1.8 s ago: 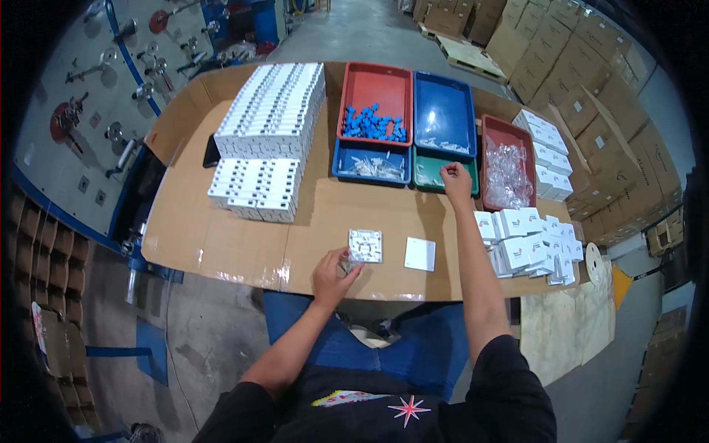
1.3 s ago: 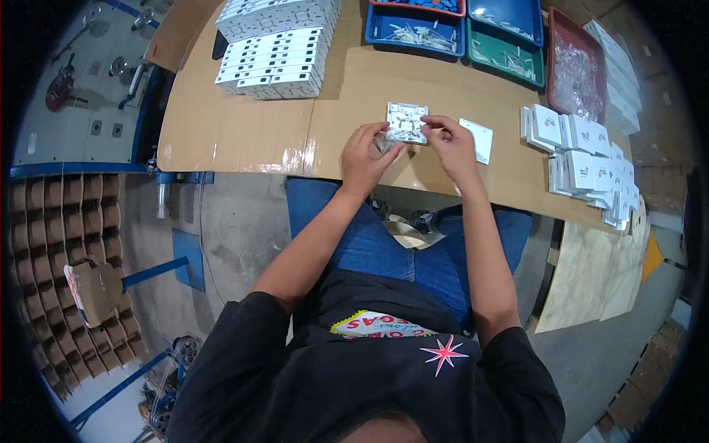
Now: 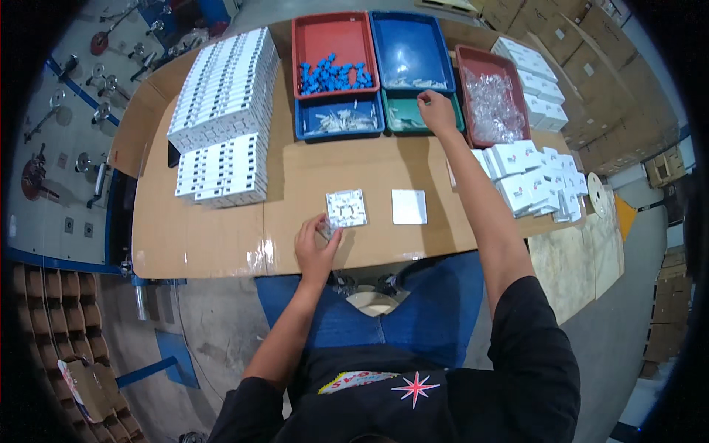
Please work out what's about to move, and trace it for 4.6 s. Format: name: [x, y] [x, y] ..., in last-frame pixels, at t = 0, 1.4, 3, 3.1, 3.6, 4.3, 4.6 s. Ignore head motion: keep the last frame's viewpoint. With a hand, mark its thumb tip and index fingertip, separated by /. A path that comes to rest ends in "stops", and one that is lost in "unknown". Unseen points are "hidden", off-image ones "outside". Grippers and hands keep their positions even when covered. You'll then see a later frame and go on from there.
small clear bag of parts: [326, 229] [332, 237] [337, 227] [337, 227] [343, 232] [347, 239] [346, 240]
left hand: [341, 230]/[326, 216] [345, 236]/[330, 222] [349, 233]/[336, 214] [348, 233]/[336, 214] [350, 235]/[336, 213] [338, 231]/[338, 227] [339, 232]/[341, 228]
right hand: [420, 99]/[421, 98] [423, 75]/[424, 75] [347, 222]/[349, 219] [346, 225]/[348, 222] [353, 232]/[351, 231] stops

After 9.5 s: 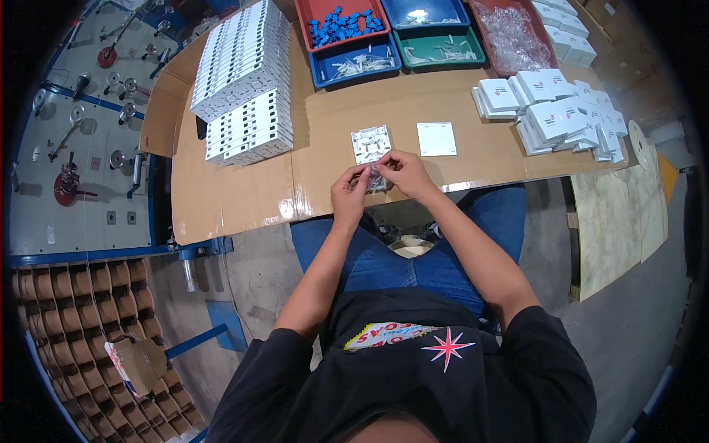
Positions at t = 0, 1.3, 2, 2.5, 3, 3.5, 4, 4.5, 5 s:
small clear bag of parts: [377, 179] [376, 181] [377, 182] [378, 178] [382, 186] [377, 165] [373, 145] [375, 149] [380, 155]
left hand: [367, 171]/[369, 166] [369, 172]/[368, 170] [369, 172]/[369, 174] [367, 169]/[368, 173] [377, 175]/[377, 171] [373, 171]/[369, 159] [364, 150]/[362, 140] [367, 150]/[365, 140] [371, 159]/[368, 151]
right hand: [376, 167]/[377, 167] [375, 170]/[376, 170] [379, 172]/[378, 171] [388, 170]/[388, 170] [383, 176]/[376, 171] [385, 164]/[377, 159] [383, 145]/[379, 137] [385, 149]/[385, 144] [390, 156]/[390, 151]

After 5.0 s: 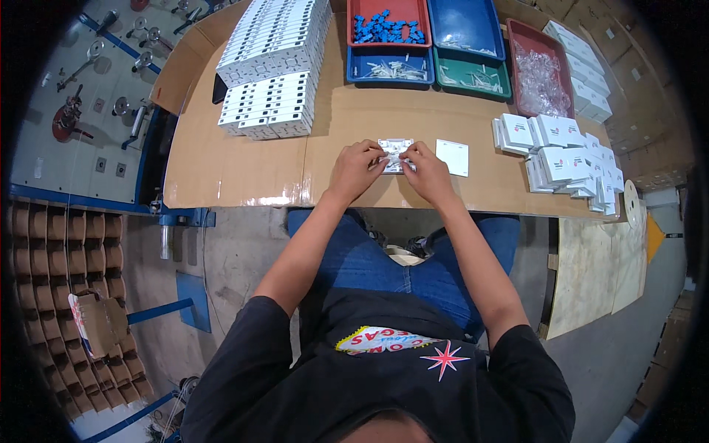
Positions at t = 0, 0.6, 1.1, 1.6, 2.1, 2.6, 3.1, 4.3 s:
left hand: [385, 162]/[384, 154] [391, 172]/[389, 156] [391, 174]/[394, 158] [391, 175]/[391, 162] [390, 175]/[391, 161] [394, 175]/[387, 151] [398, 179]/[375, 140] [365, 162]/[347, 146]
right hand: [403, 164]/[404, 159] [404, 168]/[405, 161] [404, 168]/[408, 163] [408, 168]/[408, 161] [406, 167]/[408, 163] [410, 169]/[409, 159] [452, 162]/[472, 161] [442, 102]/[444, 96]

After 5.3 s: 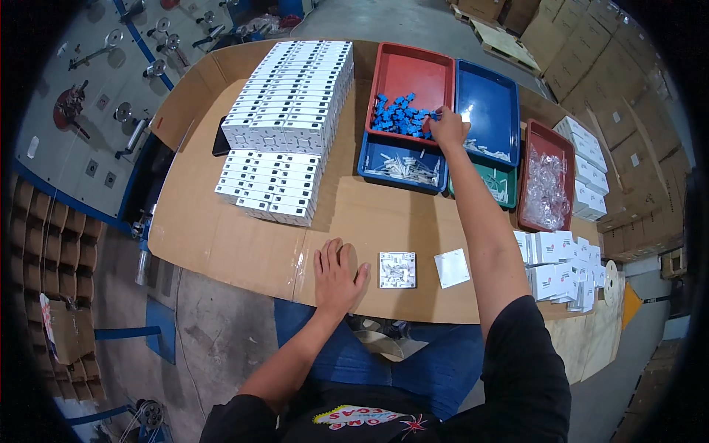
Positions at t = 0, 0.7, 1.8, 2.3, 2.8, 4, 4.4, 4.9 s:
small blue plastic connector: [434, 116] [451, 179] [449, 237] [408, 240] [392, 255] [400, 237] [394, 248] [389, 250]
right hand: [431, 119]/[439, 115] [453, 187]/[455, 168] [444, 246]/[455, 226] [406, 251]/[408, 229] [395, 262]/[394, 246] [412, 235]/[398, 230] [400, 246]/[397, 239] [396, 254]/[398, 246]

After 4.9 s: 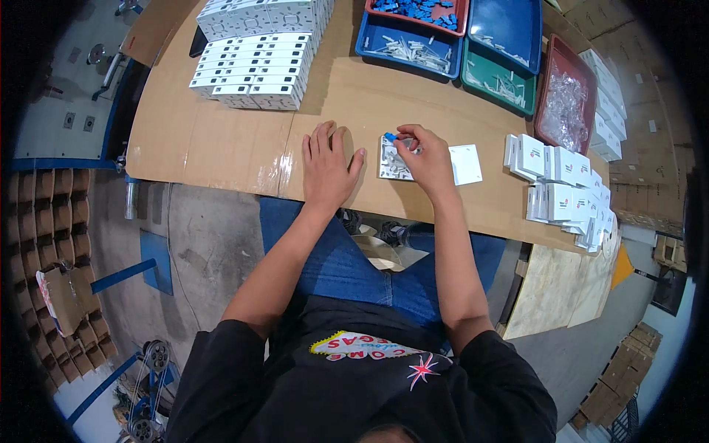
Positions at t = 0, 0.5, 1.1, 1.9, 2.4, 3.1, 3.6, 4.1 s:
white square cover with logo: [465, 164] [465, 164] [465, 164] [465, 164] [474, 165] [498, 176] [475, 180] [426, 182]
small blue plastic connector: [390, 137] [386, 140] [388, 140] [385, 139] [385, 139] [385, 139] [382, 143] [393, 152]
right hand: [398, 143]/[401, 134] [390, 152]/[391, 141] [389, 151]/[393, 138] [459, 141]/[469, 131] [456, 165]/[477, 160] [488, 153]/[453, 134] [439, 156]/[446, 134] [398, 171]/[433, 142]

